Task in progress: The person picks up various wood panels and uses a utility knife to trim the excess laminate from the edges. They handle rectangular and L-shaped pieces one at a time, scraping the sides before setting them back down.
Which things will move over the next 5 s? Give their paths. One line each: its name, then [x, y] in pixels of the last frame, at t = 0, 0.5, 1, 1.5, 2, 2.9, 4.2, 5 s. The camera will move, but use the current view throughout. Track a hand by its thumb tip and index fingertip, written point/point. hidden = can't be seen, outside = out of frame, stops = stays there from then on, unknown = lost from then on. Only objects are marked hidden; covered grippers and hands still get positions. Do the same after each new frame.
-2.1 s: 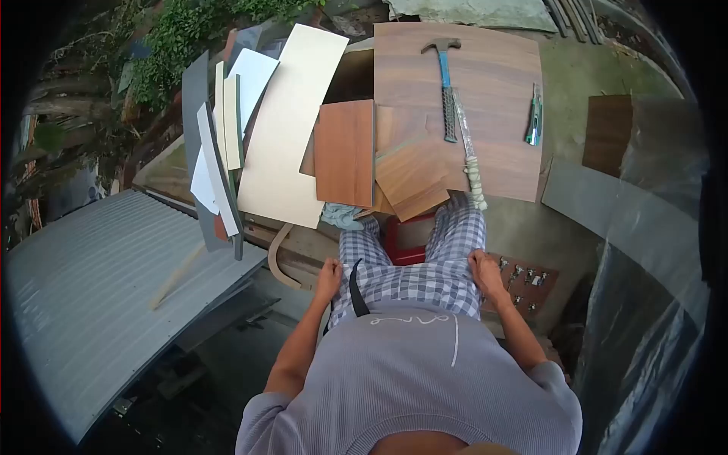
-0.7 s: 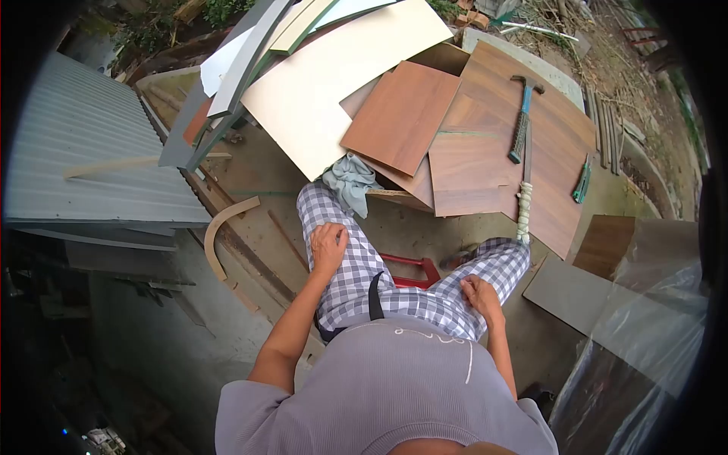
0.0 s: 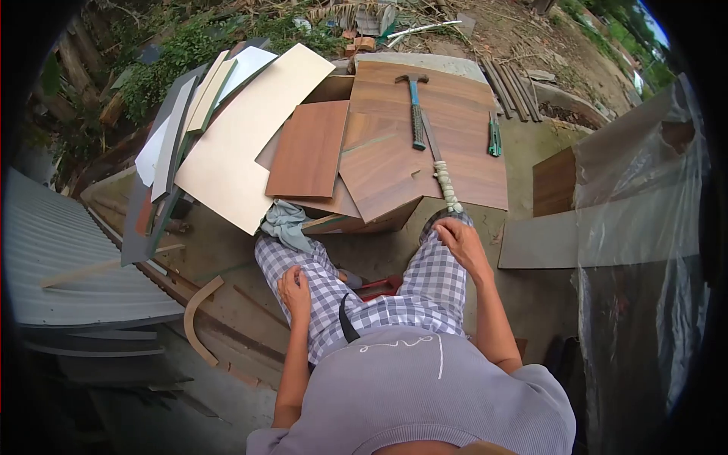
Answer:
claw hammer with blue handle: [415, 108] [415, 108] [419, 98] [458, 99] [477, 116] [490, 122] hidden hidden
right hand: [439, 228]/[439, 226] [421, 133]/[432, 128] [418, 125]/[427, 117] [457, 129]/[468, 127] [472, 143]/[483, 145] [483, 147]/[495, 148] [435, 217]/[429, 216] [471, 201]/[467, 197]

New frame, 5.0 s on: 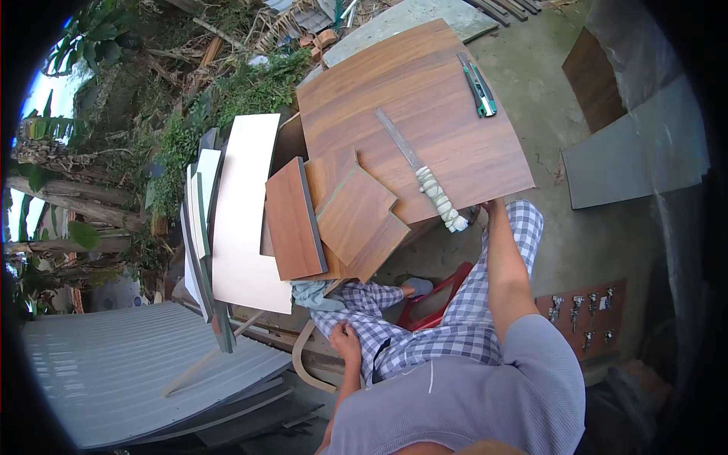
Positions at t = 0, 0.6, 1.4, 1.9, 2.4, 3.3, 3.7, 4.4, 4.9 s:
long blade with cloth-wrapped handle: [422, 172] [422, 172] [582, 148] [472, 215] [451, 215] [454, 224] stops
small notched brown panel with green edges: [361, 222] [361, 222] [361, 222] [361, 222] [361, 222] [361, 219] [352, 239] [319, 254] [308, 257]
left hand: [348, 326]/[345, 324] [344, 329]/[342, 325] [344, 323]/[341, 320] [345, 322]/[341, 319] [343, 323]/[340, 320] [340, 322]/[339, 320] [381, 305]/[342, 284] [322, 295]/[301, 271] [299, 299]/[287, 281]
right hand: [499, 168]/[493, 164] [482, 214]/[462, 227] [547, 213]/[534, 200] [470, 218]/[465, 223] [431, 237]/[437, 231] [382, 237]/[393, 251] [373, 247]/[389, 266] [468, 87]/[498, 69] [481, 86]/[495, 75]

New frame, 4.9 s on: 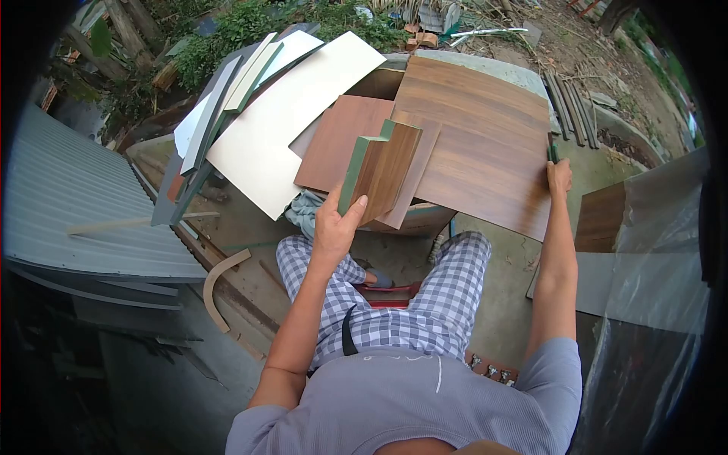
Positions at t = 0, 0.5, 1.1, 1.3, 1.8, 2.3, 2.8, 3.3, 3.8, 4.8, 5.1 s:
green and black utility knife: [553, 154] [481, 195] [391, 229] [396, 223] [408, 206] [426, 178] [416, 176] [430, 165] [434, 181] [453, 148] [450, 141]
small notched brown panel with green edges: [383, 171] [375, 184] [384, 198] [386, 198] [387, 199] [384, 200] [375, 198] [372, 199] [360, 187] [412, 155] [407, 149]
left hand: [363, 198]/[354, 176] [353, 221]/[345, 196] [360, 246]/[348, 218] [361, 250]/[350, 221] [364, 251]/[355, 219] [362, 253]/[353, 224] [359, 246]/[352, 229] [355, 249]/[345, 226] [333, 234]/[325, 212] [407, 151]/[402, 134] [387, 161]/[384, 132]
right hand: [550, 160]/[561, 161] [488, 221]/[491, 185] [435, 254]/[391, 222] [438, 251]/[397, 217] [449, 236]/[408, 203] [458, 208]/[430, 173] [459, 197]/[423, 165] [459, 186]/[437, 157] [445, 195]/[439, 167] [475, 179]/[463, 145] [477, 171]/[460, 137]

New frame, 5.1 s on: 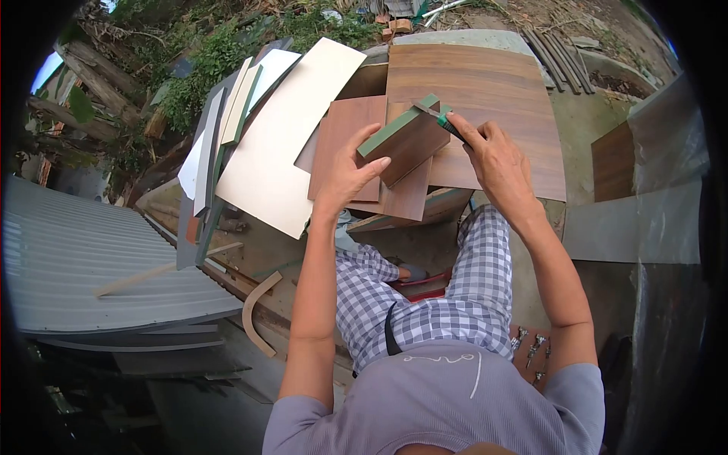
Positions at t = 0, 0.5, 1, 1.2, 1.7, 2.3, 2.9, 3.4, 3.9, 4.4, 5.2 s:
green and black utility knife: [446, 123] [429, 171] [451, 167] [483, 141] [520, 133] [461, 123] [470, 115] [445, 160] [465, 137] [534, 180] [560, 241]
small notched brown panel with green edges: [407, 140] [437, 139] [437, 139] [438, 143] [418, 130] [415, 130] [420, 130] [446, 119] [444, 121] [490, 99] [514, 102]
left hand: [390, 157]/[380, 129] [419, 170]/[413, 156] [421, 169]/[413, 155] [422, 169]/[414, 155] [406, 158]/[395, 138] [424, 128]/[415, 113] [396, 140]/[387, 126] [428, 142]/[422, 129] [431, 143]/[418, 130] [483, 112]/[477, 95] [528, 146]/[528, 115]
right hand: [480, 146]/[455, 116] [468, 202]/[439, 166] [487, 195]/[459, 159] [510, 176]/[490, 136] [528, 166]/[526, 132] [485, 155]/[471, 118] [491, 144]/[477, 110] [476, 193]/[454, 156] [491, 165]/[470, 134] [535, 205]/[541, 176] [555, 257]/[565, 232]

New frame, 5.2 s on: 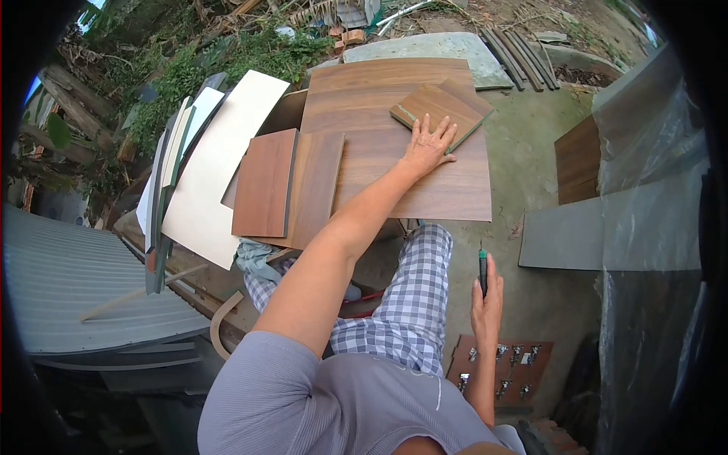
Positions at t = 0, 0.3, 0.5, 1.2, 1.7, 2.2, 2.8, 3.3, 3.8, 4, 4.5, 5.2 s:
green and black utility knife: [483, 265] [477, 272] [460, 272] [281, 128] [313, 156] [358, 206] [242, 257] [338, 161] [330, 174] [334, 172] [371, 165] [372, 223]
reddish-brown rectangular panel: [265, 184] [265, 184] [265, 184] [265, 184] [285, 201] [282, 236] [271, 215] [265, 231] [272, 230] [278, 230] [265, 231] [243, 215]
left hand: [455, 160]/[453, 126] [453, 164]/[442, 137] [387, 220]/[387, 208] [264, 244]/[275, 238] [256, 247]/[278, 243] [242, 266]/[251, 252] [255, 278]/[242, 264] [244, 289]/[238, 276] [249, 290]/[241, 276] [256, 291]/[248, 275] [234, 290]/[231, 271] [205, 275]/[208, 253]
right hand: [478, 283]/[490, 255] [471, 289]/[484, 262] [453, 287]/[467, 262] [286, 136]/[285, 125] [323, 166]/[320, 150] [358, 225]/[359, 206] [285, 263]/[233, 247] [356, 175]/[342, 142] [343, 187]/[332, 159] [360, 180]/[332, 156] [380, 179]/[374, 153] [387, 238]/[378, 211]

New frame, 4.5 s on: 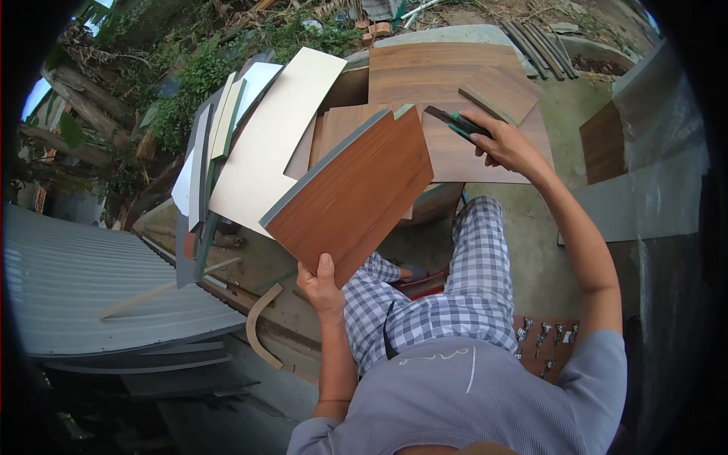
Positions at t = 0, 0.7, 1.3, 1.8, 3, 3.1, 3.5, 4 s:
green and black utility knife: [463, 125] [460, 183] [380, 240] [383, 179] [440, 110] [437, 121] [434, 160] [439, 237]
reddish-brown rectangular panel: [353, 191] [328, 174] [368, 186] [365, 176] [359, 163] [343, 176] [358, 178] [380, 162]
left hand: [325, 254]/[315, 235] [293, 235]/[290, 214] [328, 221]/[331, 208] [351, 242]/[303, 215] [349, 205]/[333, 189] [318, 199]/[312, 191] [308, 203]/[313, 194] [335, 188]/[342, 181]
right hand: [474, 137]/[463, 115] [476, 197]/[464, 172] [386, 238]/[373, 206] [390, 191]/[374, 165] [444, 123]/[445, 111] [437, 135]/[442, 118] [436, 179]/[441, 153] [433, 250]/[437, 217]

